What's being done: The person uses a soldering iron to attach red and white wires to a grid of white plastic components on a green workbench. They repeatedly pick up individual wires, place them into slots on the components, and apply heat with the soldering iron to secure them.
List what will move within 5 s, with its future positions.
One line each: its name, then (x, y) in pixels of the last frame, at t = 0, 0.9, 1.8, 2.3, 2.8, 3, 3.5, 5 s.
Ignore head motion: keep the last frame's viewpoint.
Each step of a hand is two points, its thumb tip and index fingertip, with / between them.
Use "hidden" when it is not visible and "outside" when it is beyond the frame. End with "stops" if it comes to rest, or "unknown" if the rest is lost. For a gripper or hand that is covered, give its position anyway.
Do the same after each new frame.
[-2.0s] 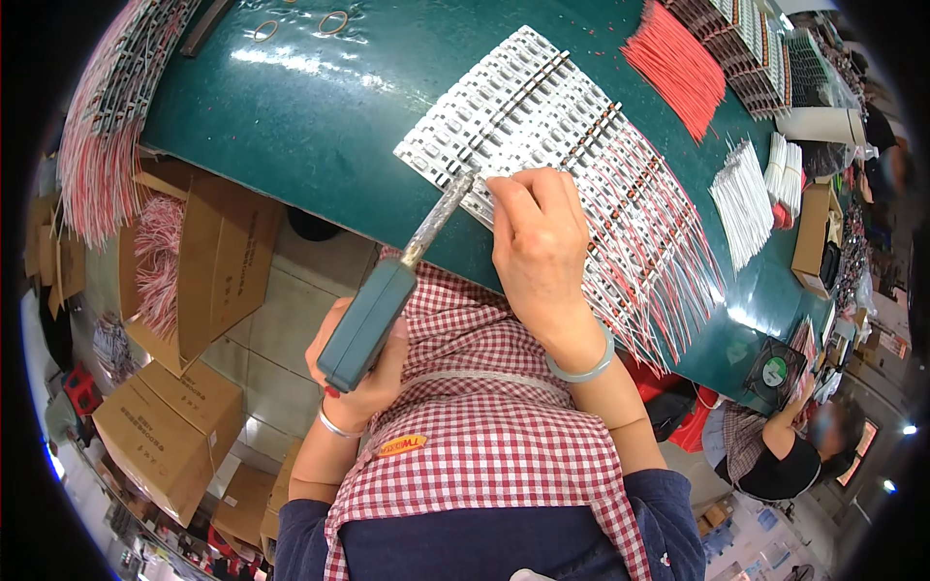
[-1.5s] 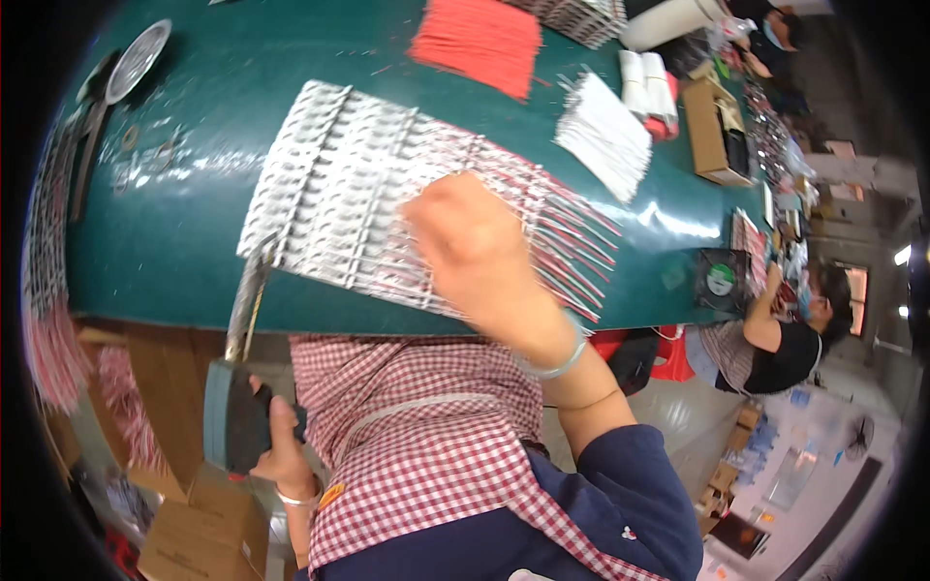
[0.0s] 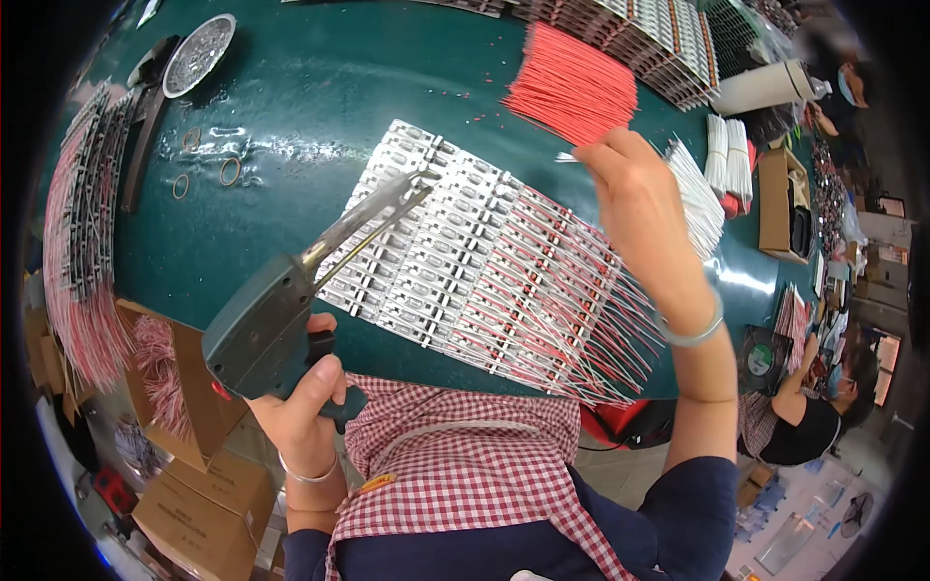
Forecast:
dark green soldering gun: (273, 317) (366, 275) (348, 289) (358, 294) (363, 298) (344, 309) (346, 317) (343, 323)
small bunch of white wires: (625, 166) (528, 186) (526, 186) (522, 196) (523, 197) (521, 198) (517, 207) (512, 210)
left hand: (326, 360)/(291, 306) (384, 301)/(373, 284) (376, 313)/(363, 294) (377, 321)/(366, 296) (377, 323)/(367, 304) (372, 329)/(356, 303) (370, 338)/(356, 313) (369, 346)/(355, 323)
right hand: (600, 177)/(585, 162) (488, 197)/(476, 168) (485, 197)/(476, 170) (482, 211)/(470, 180) (480, 211)/(470, 180) (479, 209)/(469, 180) (477, 224)/(463, 191) (471, 221)/(458, 194)

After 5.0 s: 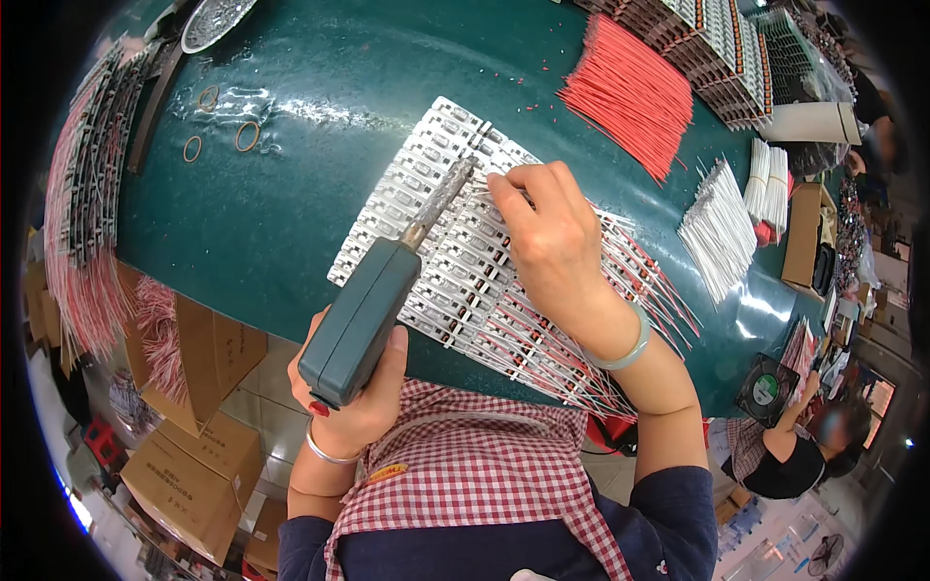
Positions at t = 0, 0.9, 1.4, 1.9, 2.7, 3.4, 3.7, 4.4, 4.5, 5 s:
dark green soldering gun: (368, 308) (350, 315) (361, 303) (383, 304) (361, 321) (376, 321) (383, 318) (360, 335) (361, 338) (375, 332)
small bunch of white wires: (557, 206) (680, 193) (557, 217) (550, 219) (549, 221) (543, 231) (543, 231) (545, 244) (540, 249) (537, 245)
left hand: (393, 334)/(381, 310) (380, 341)/(358, 318) (388, 335)/(371, 317) (396, 330)/(387, 316) (387, 346)/(372, 324) (389, 348)/(379, 332) (390, 345)/(380, 333) (381, 362)/(369, 338) stops
right hand: (512, 211)/(502, 183) (649, 199)/(640, 184) (517, 213)/(500, 191) (512, 221)/(495, 195) (510, 219)/(496, 193) (505, 231)/(486, 203) (505, 230)/(488, 204) (505, 240)/(488, 212) (500, 248)/(483, 218) (502, 245)/(482, 218)

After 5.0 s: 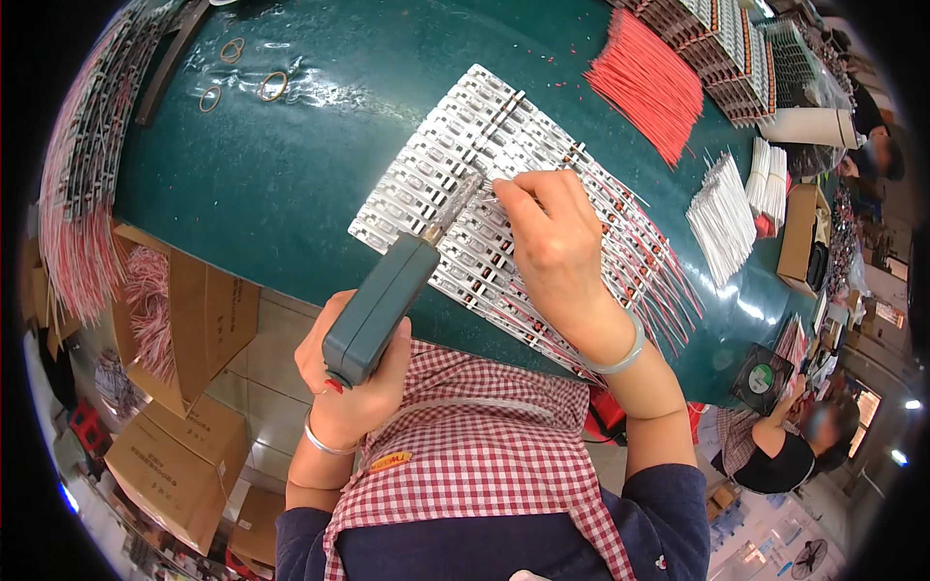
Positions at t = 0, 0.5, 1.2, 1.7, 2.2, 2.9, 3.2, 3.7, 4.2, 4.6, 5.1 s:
dark green soldering gun: (388, 295) (360, 310) (377, 314) (385, 309) (359, 322) (380, 316) (362, 328) (376, 326) (377, 320) (366, 335) (374, 332)
small bunch of white wires: (558, 215) (559, 216) (554, 226) (554, 227) (556, 231) (548, 237) (549, 238) (548, 236) (548, 237) (549, 236) (543, 245)
left hand: (397, 325)/(387, 302) (390, 335)/(372, 307) (393, 338)/(380, 314) (398, 337)/(385, 318) (390, 347)/(375, 325) (396, 343)/(386, 327) (391, 351)/(378, 331) (393, 347)/(382, 326) (396, 343)/(386, 328) (389, 355)/(376, 333) (390, 355)/(377, 334)
right hand: (522, 215)/(506, 185) (521, 214)/(507, 186) (513, 226)/(502, 194) (513, 222)/(503, 193) (514, 227)/(503, 198) (506, 234)/(495, 206) (505, 233)/(494, 207) (506, 232)/(495, 204) (505, 232)/(494, 206) (504, 229)/(496, 204) (499, 242)/(487, 212)

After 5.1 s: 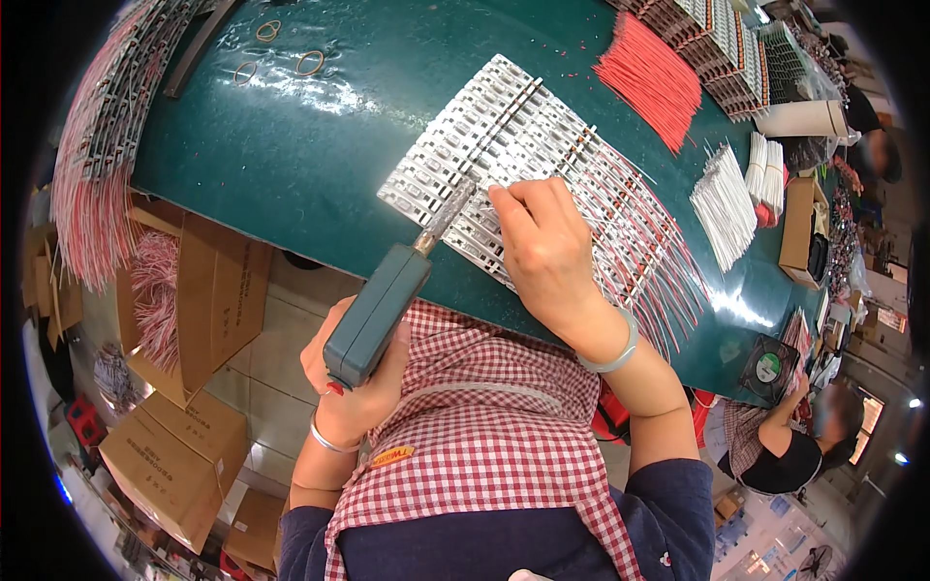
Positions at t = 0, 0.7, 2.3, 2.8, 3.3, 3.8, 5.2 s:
dark green soldering gun: (384, 304) (376, 309) (379, 310) (342, 318) (81, 258) hidden (760, 188)
left hand: (398, 329)/(387, 305) (396, 329)/(386, 310) (394, 333)/(383, 317) (377, 339)/(358, 318) (146, 245)/(103, 215) unknown
right hand: (509, 219)/(499, 188) (508, 218)/(499, 190) (492, 210)/(497, 215) (490, 213)/(494, 216) (623, 136)/(629, 126) (579, 118)/(585, 70) (576, 351)/(547, 249)

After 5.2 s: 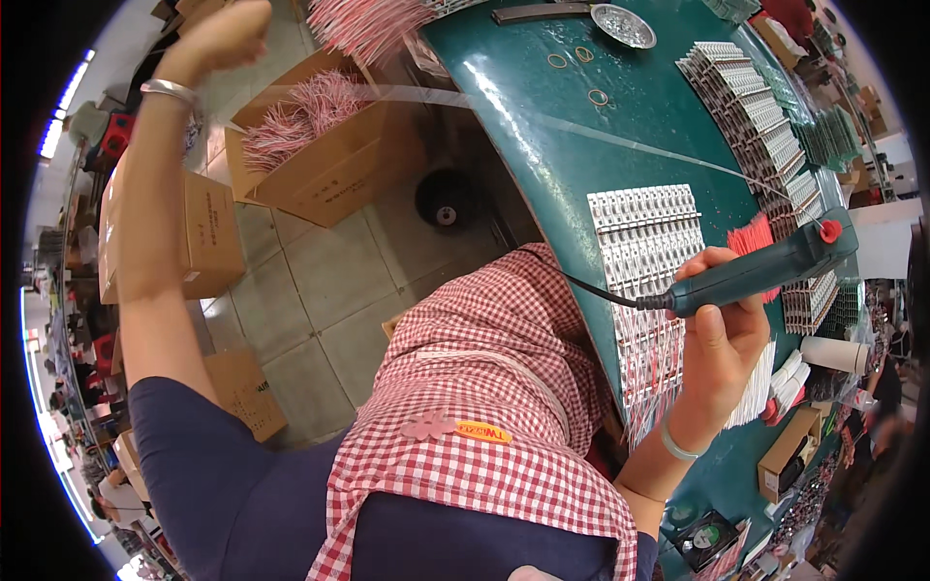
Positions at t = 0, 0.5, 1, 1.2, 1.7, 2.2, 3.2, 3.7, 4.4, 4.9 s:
dark green soldering gun: (792, 259) (802, 233) (794, 190) (757, 192) (624, 187) (593, 194) (578, 151) (508, 124) (558, 152) (542, 136)
small bunch of red wires: hidden hidden hidden hidden hidden hidden hidden hidden (761, 257) (782, 251)
thin silver solder wire: (523, 113) (503, 87) (485, 64) (463, 179) (496, 234) (465, 232) hidden hidden hidden hidden
right hand: (699, 310)/(710, 258) (710, 301)/(716, 241) (686, 283)/(693, 208) (650, 287)/(657, 218) (559, 278)/(555, 231) (535, 280)/(530, 244) (548, 256)/(564, 221) (733, 263)/(742, 256) (755, 253)/(756, 251) (750, 244)/(751, 243)

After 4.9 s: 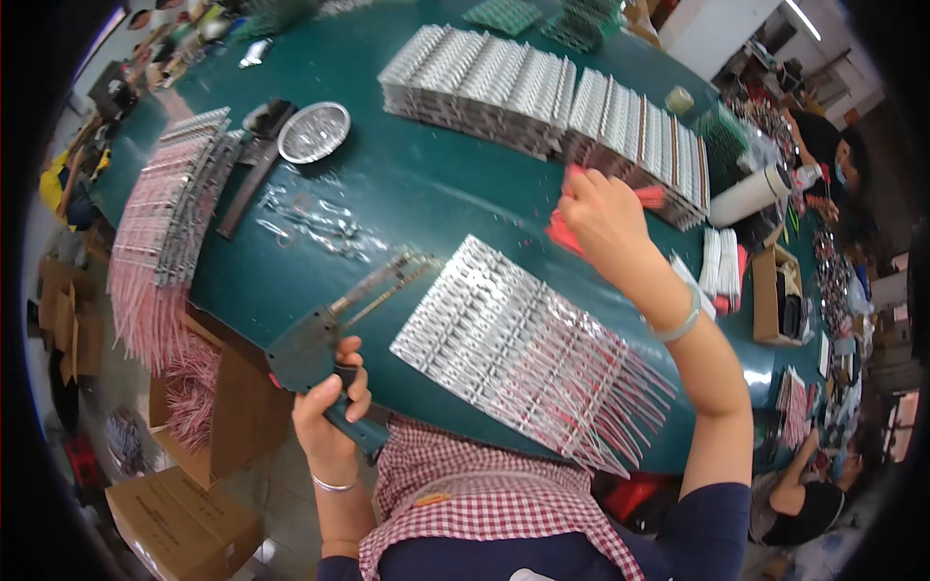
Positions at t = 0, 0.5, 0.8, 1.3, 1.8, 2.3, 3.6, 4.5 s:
dark green soldering gun: (312, 349) (306, 341) (366, 316) (431, 324) (448, 325) (456, 330) (314, 261) (373, 326)
small bunch of red wires: (613, 190) (601, 243) (571, 286) (563, 291) (561, 290) (561, 289) (564, 290) (566, 296)
left hand: (331, 381)/(346, 339) (311, 365)/(338, 329) (391, 349)/(382, 305) (451, 351)/(440, 328) (465, 350)/(454, 340) (468, 349)/(458, 338) (356, 274)/(332, 248) (406, 352)/(387, 311)
right hand: (576, 217)/(576, 215) (556, 260)/(551, 255) (538, 277)/(530, 267) (534, 289)/(527, 272) (534, 292)/(527, 270) (535, 293)/(527, 270) (534, 292)/(529, 272) (537, 301)/(532, 279)

